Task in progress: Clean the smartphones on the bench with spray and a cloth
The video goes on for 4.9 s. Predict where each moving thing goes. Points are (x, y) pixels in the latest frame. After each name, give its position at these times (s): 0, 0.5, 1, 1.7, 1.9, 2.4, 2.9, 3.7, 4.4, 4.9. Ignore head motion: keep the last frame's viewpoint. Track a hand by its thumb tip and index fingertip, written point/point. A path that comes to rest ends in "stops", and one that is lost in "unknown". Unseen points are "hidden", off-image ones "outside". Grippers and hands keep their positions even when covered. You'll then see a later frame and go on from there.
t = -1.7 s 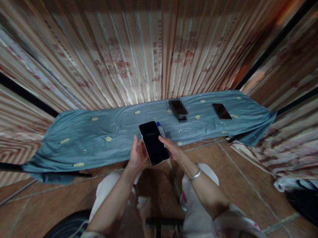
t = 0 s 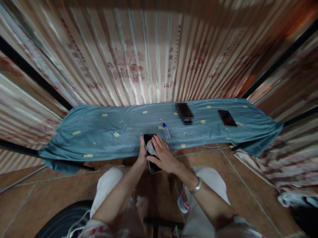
black smartphone: (152, 153) (152, 156) (144, 147) (143, 150) (148, 153) (155, 162) (153, 159) (150, 154) (145, 154) (138, 147)
small grey-white cleaning cloth: (151, 147) (150, 141) (145, 145) (149, 150) (148, 148) (152, 142) (159, 139) (156, 141) (152, 151) (152, 164)
left hand: (142, 137)/(156, 136) (143, 139)/(156, 138) (135, 138)/(151, 139) (132, 136)/(150, 139) (139, 138)/(154, 142) (149, 142)/(159, 142) (149, 141)/(160, 148) (144, 137)/(153, 137) (138, 135)/(148, 135) (128, 132)/(131, 130)
right hand: (149, 154)/(152, 137) (150, 157)/(145, 143) (144, 164)/(139, 150) (150, 164)/(143, 151) (153, 158)/(143, 148) (154, 143)/(149, 138) (157, 137)/(154, 137) (154, 138)/(152, 139) (150, 148)/(148, 150) (148, 155)/(147, 157)

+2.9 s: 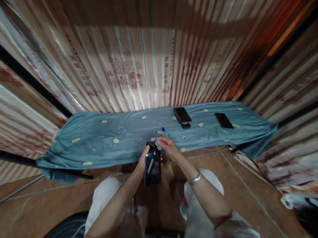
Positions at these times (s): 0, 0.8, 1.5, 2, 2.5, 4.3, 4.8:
black smartphone: (153, 164) (150, 159) (146, 159) (138, 152) (139, 152) (164, 150) (185, 125)
small grey-white cleaning cloth: (158, 143) (156, 146) (152, 156) (152, 169) (150, 172) (176, 174) (193, 142)
left hand: (149, 146)/(160, 152) (144, 142)/(152, 142) (138, 141)/(148, 140) (127, 138)/(131, 136) (132, 136)/(125, 130) (155, 135)/(165, 135) (152, 138)/(156, 137)
right hand: (157, 141)/(154, 141) (154, 143)/(152, 143) (150, 153)/(148, 155) (148, 160)/(147, 163) (146, 163)/(144, 165) (174, 165)/(177, 167) (192, 137)/(195, 139)

